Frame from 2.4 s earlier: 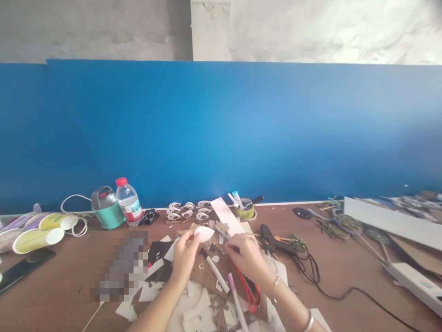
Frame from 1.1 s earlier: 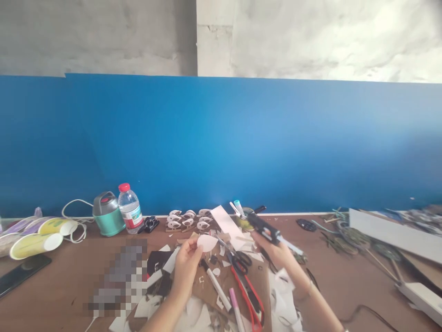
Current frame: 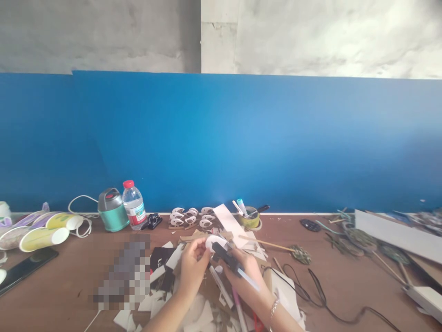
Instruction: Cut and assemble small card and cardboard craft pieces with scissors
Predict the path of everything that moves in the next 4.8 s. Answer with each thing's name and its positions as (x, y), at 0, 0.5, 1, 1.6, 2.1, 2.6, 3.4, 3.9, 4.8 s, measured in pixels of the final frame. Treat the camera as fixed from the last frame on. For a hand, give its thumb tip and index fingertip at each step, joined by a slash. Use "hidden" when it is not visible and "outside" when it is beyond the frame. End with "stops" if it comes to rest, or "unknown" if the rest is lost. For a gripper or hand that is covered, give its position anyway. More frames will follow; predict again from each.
white teardrop-shaped card piece: (214, 243) (214, 243) (214, 242) (199, 233) (199, 235) (200, 236) (206, 238) (209, 240) (217, 250)
black hot glue gun: (226, 256) (226, 257) (225, 258) (272, 247) (271, 251) stops
left hand: (213, 246)/(211, 241) (213, 246)/(212, 242) (212, 246)/(211, 242) (195, 237)/(192, 231) (195, 238)/(192, 234) (197, 238)/(194, 233) (201, 242)/(199, 236) (205, 243)/(203, 238) (217, 250)/(217, 251)
right hand: (227, 263)/(220, 259) (228, 264)/(222, 262) (231, 267)/(225, 261) (288, 258)/(274, 243) (233, 264)/(222, 257) (205, 280)/(203, 262) (220, 265)/(215, 270) (222, 258)/(217, 261) (227, 251)/(222, 254)

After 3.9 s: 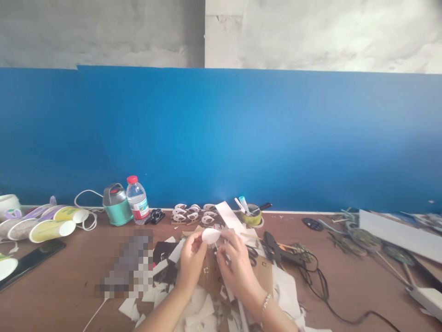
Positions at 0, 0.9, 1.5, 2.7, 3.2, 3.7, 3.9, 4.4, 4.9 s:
white teardrop-shaped card piece: (211, 236) (219, 246) (218, 246) (222, 249) (222, 249) (223, 248) (222, 246) (220, 241) (217, 238)
left hand: (207, 239)/(205, 234) (219, 246)/(219, 246) (216, 245)/(215, 249) (219, 247)/(217, 251) (219, 247)/(218, 251) (218, 245)/(217, 248) (217, 243)/(218, 244) (215, 242)/(217, 244) (214, 241)/(214, 243)
right hand: (224, 254)/(219, 257) (229, 247)/(224, 250) (229, 250)/(225, 255) (224, 247)/(228, 253) (225, 248)/(226, 252) (225, 251)/(223, 249) (227, 249)/(222, 247) (262, 223)/(256, 226) (293, 221)/(289, 226)

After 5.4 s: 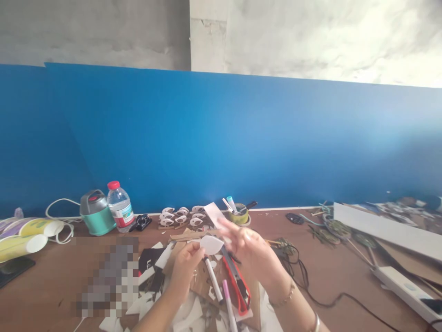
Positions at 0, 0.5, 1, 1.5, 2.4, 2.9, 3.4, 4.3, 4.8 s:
white teardrop-shaped card piece: (211, 244) (206, 240) (203, 239) stops
black hot glue gun: (258, 245) (258, 245) (266, 235) (234, 238) (221, 251) (221, 251) (223, 249) (259, 245) (260, 246)
left hand: (204, 247)/(207, 250) (200, 243)/(203, 245) (199, 242)/(200, 244) stops
right hand: (242, 239)/(238, 257) (271, 241)/(267, 239) (272, 245)/(266, 237) (232, 249)/(229, 245) (222, 254)/(223, 257) (224, 255)/(225, 258) (226, 253)/(228, 257) (275, 251)/(265, 242) (227, 261)/(214, 263)

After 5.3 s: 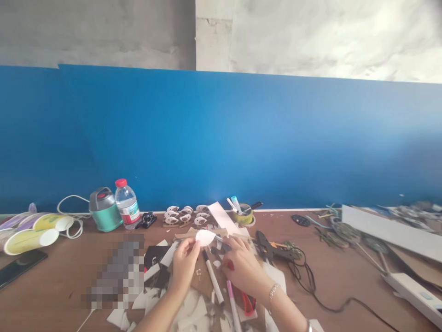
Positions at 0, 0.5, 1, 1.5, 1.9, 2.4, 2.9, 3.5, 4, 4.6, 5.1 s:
white teardrop-shaped card piece: (205, 237) (206, 237) (210, 241) (214, 244) (216, 245) (217, 247) (216, 246) (217, 247) (214, 244) (216, 239) (209, 238)
left hand: (201, 241)/(201, 243) (201, 241)/(201, 243) (204, 243)/(206, 245) (209, 246)/(211, 247) (210, 247)/(212, 248) (212, 250)/(212, 252) (211, 248)/(213, 247) (212, 249)/(213, 246) (210, 246)/(212, 245) (213, 252)/(216, 244) (203, 241)/(206, 242)
right hand: (230, 265)/(224, 270) (228, 260)/(223, 266) (227, 245)/(222, 242) (229, 247)/(225, 242) (231, 247)/(225, 243) (232, 248)/(225, 243) (219, 248)/(220, 249) (218, 248)/(218, 251) (222, 245)/(220, 246) (225, 246)/(224, 250) (256, 244)/(246, 238)

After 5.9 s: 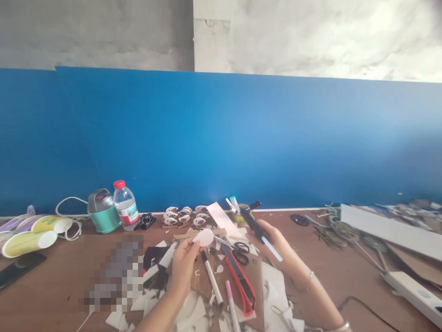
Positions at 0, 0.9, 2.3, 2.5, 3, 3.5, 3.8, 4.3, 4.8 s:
white teardrop-shaped card piece: (204, 238) (203, 238) (205, 238) (206, 239) (198, 235) (194, 232) (192, 231) (191, 231) (200, 234)
black hot glue gun: (255, 227) (223, 252) (223, 251) (226, 253) (267, 246) stops
left hand: (201, 239)/(201, 239) (201, 240)/(202, 238) (201, 242)/(202, 241) (201, 246)/(201, 244) (194, 238)/(194, 239) (189, 236)/(189, 236) (188, 236)/(188, 234) (187, 235)/(187, 234) (195, 238)/(196, 237)
right hand: (249, 236)/(249, 235) (226, 260)/(221, 260) (227, 261)/(225, 258) (236, 260)/(233, 253) (284, 251)/(272, 242) (207, 260)/(204, 262) (199, 263)/(198, 267) (197, 262)/(195, 262) (216, 236)/(213, 241)

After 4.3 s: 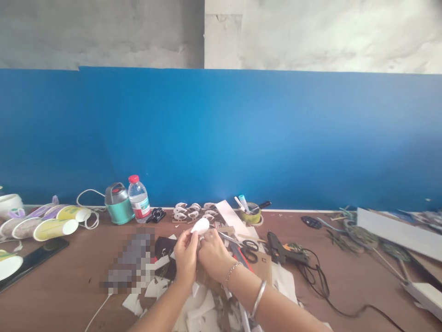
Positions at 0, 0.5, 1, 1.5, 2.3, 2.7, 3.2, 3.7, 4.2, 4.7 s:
white teardrop-shaped card piece: (200, 227) (209, 231) (214, 236) (215, 236) (216, 237) (216, 237) (214, 235) (221, 237) (220, 235) (218, 234)
black hot glue gun: (277, 247) (277, 247) (277, 247) (277, 247) (277, 247) (277, 247) (277, 247) (277, 247) (275, 248) (245, 247)
left hand: (197, 231)/(196, 230) (204, 233)/(205, 233) (210, 238)/(211, 237) (211, 239)/(212, 238) (212, 239)/(213, 238) (212, 239)/(213, 238) (210, 237)/(211, 236) (212, 237)/(213, 242) (211, 236)/(212, 239) (209, 235)/(210, 238)
right hand: (205, 257)/(203, 257) (225, 233)/(222, 238) (225, 234)/(222, 237) (226, 234)/(225, 238) (221, 232)/(221, 234) (221, 231)/(222, 234) (222, 232)/(221, 233) (233, 237)/(230, 238) (292, 259)/(279, 244) (239, 247)/(242, 254)

